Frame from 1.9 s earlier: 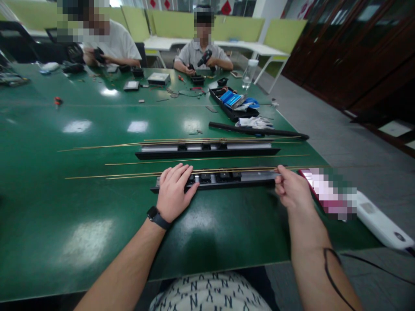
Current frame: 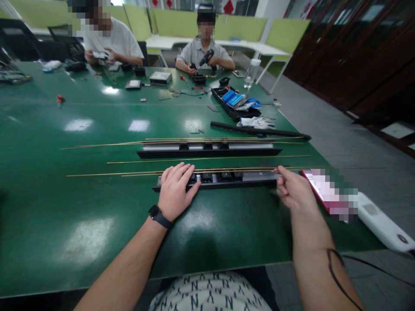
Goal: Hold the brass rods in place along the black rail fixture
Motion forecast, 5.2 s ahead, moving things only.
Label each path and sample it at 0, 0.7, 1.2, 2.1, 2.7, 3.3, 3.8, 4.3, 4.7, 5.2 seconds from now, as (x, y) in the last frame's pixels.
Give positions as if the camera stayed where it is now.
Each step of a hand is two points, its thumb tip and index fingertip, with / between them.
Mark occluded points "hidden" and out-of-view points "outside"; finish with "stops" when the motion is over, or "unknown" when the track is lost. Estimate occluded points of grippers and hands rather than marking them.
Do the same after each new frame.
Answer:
long thin brass rod: (258, 169) (269, 170) (274, 170) (280, 170) (287, 169) (290, 169) (296, 169) (298, 169) (299, 169) (301, 169)
right hand: (277, 164)/(277, 171) (284, 164)/(284, 171) (283, 165)/(284, 171) (285, 166)/(285, 171) (286, 164)/(287, 171) (282, 167)/(281, 170) (287, 163)/(290, 173) (284, 165)/(283, 171) stops

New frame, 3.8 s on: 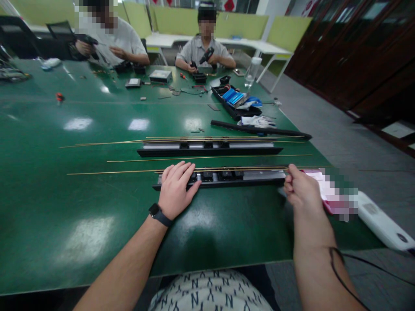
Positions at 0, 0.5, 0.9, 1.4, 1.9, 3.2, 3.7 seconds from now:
long thin brass rod: (296, 168) (298, 168) (300, 169) (302, 168) (302, 169) (317, 169) (325, 169)
right hand: (288, 163)/(290, 172) (285, 164)/(283, 170) (283, 163)/(285, 170) (286, 164)/(284, 169) (281, 164)/(281, 170) (294, 166)/(295, 171) (300, 167)/(302, 171)

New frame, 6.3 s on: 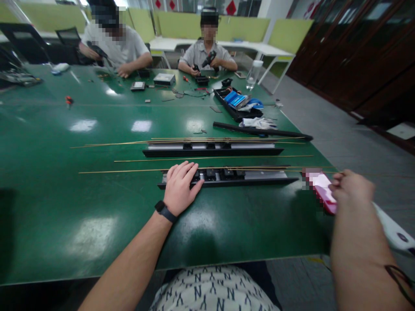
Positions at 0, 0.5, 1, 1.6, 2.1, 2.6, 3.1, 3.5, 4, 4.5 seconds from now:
long thin brass rod: (360, 174) (348, 170) (338, 167) (325, 166) (317, 168) (301, 169) (274, 168) (249, 169) (229, 170) (212, 170)

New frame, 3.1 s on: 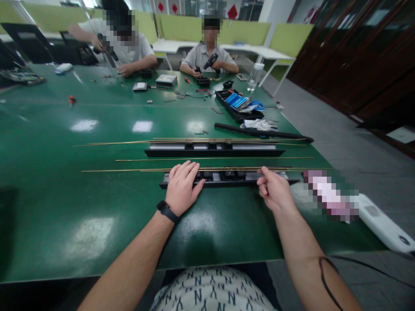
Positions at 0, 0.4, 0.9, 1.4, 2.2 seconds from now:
long thin brass rod: (276, 169) (251, 170) (230, 170) (214, 170) (195, 171)
right hand: (262, 165)/(261, 172) (253, 166)/(252, 173) (258, 166)/(255, 171) stops

